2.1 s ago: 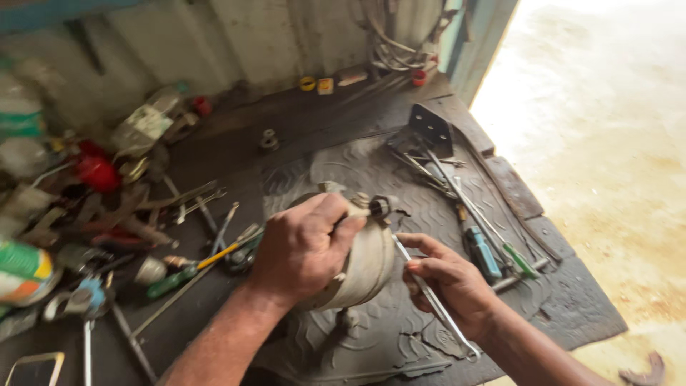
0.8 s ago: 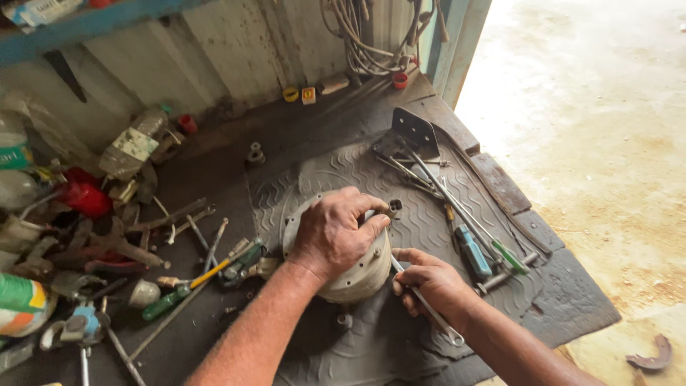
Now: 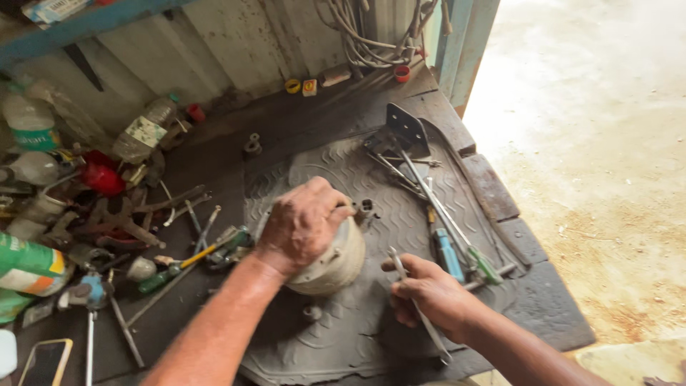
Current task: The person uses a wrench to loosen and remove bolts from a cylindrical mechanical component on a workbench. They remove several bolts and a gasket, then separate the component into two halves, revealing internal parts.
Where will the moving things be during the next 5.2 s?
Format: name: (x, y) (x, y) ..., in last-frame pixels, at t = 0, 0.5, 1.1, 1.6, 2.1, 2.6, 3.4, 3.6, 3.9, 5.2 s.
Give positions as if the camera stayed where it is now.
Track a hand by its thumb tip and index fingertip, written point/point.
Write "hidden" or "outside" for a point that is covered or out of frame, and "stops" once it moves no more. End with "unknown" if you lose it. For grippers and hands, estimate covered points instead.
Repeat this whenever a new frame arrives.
cylindrical metal housing: (319, 249) (336, 244) (345, 235) (327, 231) (319, 249) (254, 277) (276, 280) (296, 268) (307, 261) (327, 245)
silver ring wrench: (420, 306) (410, 279) (412, 273) (407, 283) (407, 283) (407, 283) (408, 253) (435, 254) hidden (446, 280)
long thin bolt: hidden (336, 197) (300, 173) (391, 168) (327, 181) (241, 198) (316, 190) (345, 189) (367, 185) (401, 205)
small metal nut: hidden hidden hidden hidden hidden hidden (380, 247) (380, 247) (380, 247) (450, 220)
left hand: (350, 208)/(343, 206) (351, 205)/(343, 198) (331, 169)/(326, 177) (412, 184)/(385, 177) (356, 208)/(324, 197) (270, 231)/(246, 220) (319, 227)/(289, 222) (350, 222)/(320, 211) (370, 211)/(355, 208) (432, 198)/(436, 187)
right hand: (396, 287)/(382, 269) (396, 260)/(390, 238) (411, 252)/(401, 226) (421, 246)/(408, 226) (422, 244)/(410, 233) (355, 261)/(338, 253) (413, 269)/(401, 238) (433, 264)/(426, 235) (398, 259)/(393, 250) (460, 226)/(455, 217)

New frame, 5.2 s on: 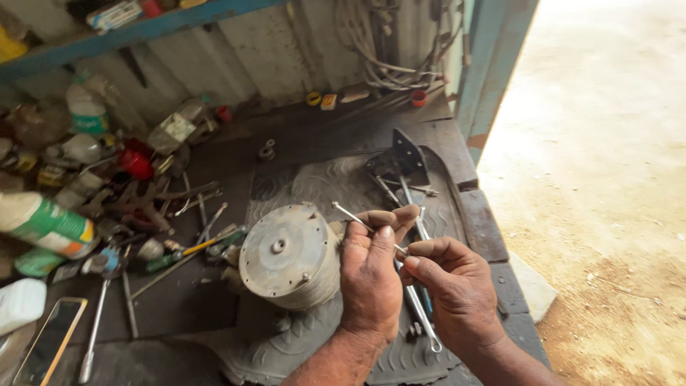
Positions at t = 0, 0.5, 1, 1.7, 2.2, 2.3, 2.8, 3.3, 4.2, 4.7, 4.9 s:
cylindrical metal housing: (292, 257) (292, 257) (292, 257) (288, 262) (273, 257) (267, 259) (269, 261) (258, 262) (247, 252) (262, 227) (264, 231)
silver ring wrench: (420, 311) (420, 311) (420, 311) (420, 311) (414, 300) (414, 301) (363, 305) (358, 322) (374, 370) (329, 311) (338, 316)
long thin bolt: (369, 227) (360, 229) (362, 230) (374, 209) (360, 227) stops
small metal nut: (406, 253) (391, 249) (391, 247) hidden hidden hidden hidden hidden hidden hidden hidden
left hand: (385, 229)/(391, 218) (373, 229)/(380, 221) (373, 231)/(379, 222) (305, 243)/(289, 215) (273, 283)/(274, 260) (263, 288)/(264, 264) (256, 307)/(260, 291) (258, 315)/(241, 299) (229, 249)/(230, 242) (244, 200)/(247, 200) (251, 206)/(252, 205)
right hand: (414, 261)/(414, 250) (405, 245)/(392, 244) (404, 245)/(388, 272) (393, 202)/(399, 232) (399, 280)/(407, 282) (394, 291)/(410, 281) (332, 281)/(333, 287) (310, 296)/(313, 288) (339, 348)/(339, 343) (292, 275)/(294, 261) (297, 282)/(301, 259)

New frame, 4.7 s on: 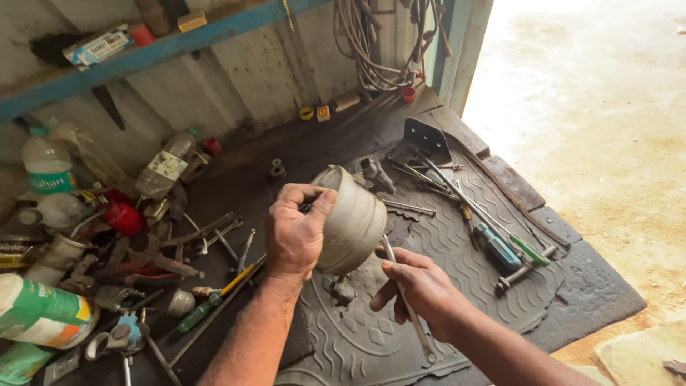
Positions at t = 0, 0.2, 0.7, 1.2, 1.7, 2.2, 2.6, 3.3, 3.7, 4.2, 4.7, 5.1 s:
cylindrical metal housing: (345, 222) (349, 225) (343, 227) (326, 222) (323, 222) (338, 223) (328, 223) (322, 225) (322, 225) (317, 219) (295, 208) (281, 191)
silver ring wrench: (408, 300) (416, 302) (443, 268) (377, 304) (383, 298) (389, 307) (376, 304) (379, 311) (375, 311) (369, 279) (429, 290) (430, 302)
long thin bolt: hidden hidden hidden hidden (309, 203) hidden hidden (289, 199) hidden hidden hidden hidden
left hand: (332, 194)/(328, 197) (342, 197)/(334, 200) (331, 203)/(324, 207) (302, 203)/(304, 194) (299, 206)/(308, 203) (337, 199)/(326, 210) (316, 191)/(301, 210) (261, 160)/(268, 176) (299, 163)/(286, 166) (332, 190)/(302, 172) (301, 171)/(278, 158) (267, 140)/(255, 144)
right hand: (387, 263)/(372, 254) (392, 268)/(376, 252) (408, 251)/(383, 256) (370, 280)/(369, 237) (373, 280)/(376, 245) (380, 289)/(380, 252) (365, 285)/(368, 240) (371, 293)/(372, 247) (366, 293)/(368, 242) (361, 252)/(350, 236) (420, 259)/(433, 229) (385, 248)/(384, 241)

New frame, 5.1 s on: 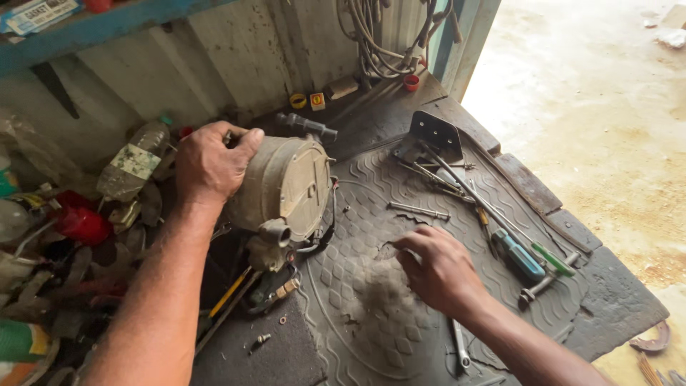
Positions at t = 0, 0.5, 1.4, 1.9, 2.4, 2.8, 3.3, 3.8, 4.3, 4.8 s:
cylindrical metal housing: (279, 191) (265, 183) (233, 216) stops
long thin bolt: hidden hidden (434, 260) (494, 242) (529, 225) (543, 221) (534, 220) (525, 218) (516, 212) (517, 214)
small metal nut: (346, 209) (388, 228) (494, 277) (548, 243) (579, 224) (591, 216) (600, 221) (582, 209) stops
left hand: (262, 131)/(245, 135) (214, 136)/(209, 152) (382, 219)/(414, 226) (458, 220)/(481, 221) (520, 200)/(536, 199) (548, 196)/(558, 193) (545, 204)/(534, 207) (545, 204)/(537, 200) (529, 191)/(519, 200) (529, 191)/(513, 207)
right hand: (401, 255)/(398, 245) (344, 215)/(349, 213) (505, 280)/(495, 267) (549, 252)/(540, 239) (577, 235)/(564, 222) (586, 229)/(578, 217) (591, 235)/(586, 222) (581, 217)/(566, 214) (575, 223)/(555, 214) (572, 227)/(561, 213)

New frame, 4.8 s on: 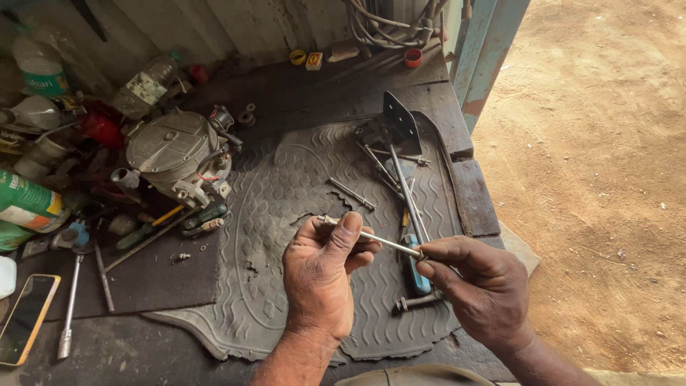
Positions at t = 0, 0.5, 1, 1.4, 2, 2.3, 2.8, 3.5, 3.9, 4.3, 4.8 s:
cylindrical metal housing: (175, 153) (175, 153) (175, 153) (175, 153) (175, 153) (175, 153) (181, 154) (199, 178) (257, 194) (299, 226) (291, 243)
silver ring wrench: (333, 286) (333, 286) (333, 286) (333, 286) (333, 286) (333, 286) (346, 257) (367, 271) (353, 278) (373, 310) (372, 298)
long thin bolt: (373, 237) (376, 236) (378, 216) (368, 188) (377, 180) (384, 181) stops
small metal nut: (422, 256) (426, 255) (423, 229) hidden hidden hidden hidden hidden hidden hidden hidden
left hand: (351, 218)/(345, 228) (357, 218)/(359, 224) (355, 203)/(364, 188) (344, 169)/(352, 163) (353, 173)/(336, 164) (170, 133)/(165, 119) (161, 134)/(155, 134) (205, 204)/(191, 158) (258, 237)/(240, 177) (305, 296)/(309, 234) (286, 218)/(298, 185)
right hand: (424, 270)/(421, 252) (426, 262)/(423, 257) (404, 254)/(422, 240) (392, 205)/(407, 206) (392, 177)/(400, 182) (336, 256)/(340, 235) (337, 274)/(342, 238) (347, 250)/(352, 227) (341, 253)/(345, 240) (358, 294)/(363, 275) (348, 276)/(366, 252)

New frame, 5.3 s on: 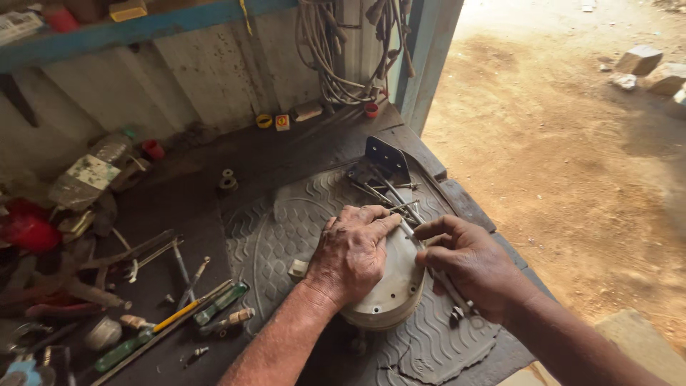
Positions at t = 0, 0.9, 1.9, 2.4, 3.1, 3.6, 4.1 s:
cylindrical metal housing: (379, 279) (394, 274) (401, 264) (399, 266) (393, 269) (388, 276) (382, 274)
silver ring wrench: (437, 268) (481, 234) (450, 251) (406, 178) (341, 264) (338, 268) (329, 258)
left hand: (380, 239)/(396, 216) (393, 243)/(406, 218) (391, 266)/(384, 239) (420, 238)/(419, 213) (390, 232)/(379, 215) (386, 232)/(366, 206) (343, 260)/(321, 248)
right hand: (422, 257)/(415, 241) (522, 232)/(514, 224) (486, 325)/(469, 316) (420, 167)/(408, 161) (400, 278)/(366, 260) (372, 253)/(362, 233) (358, 239)/(354, 228)

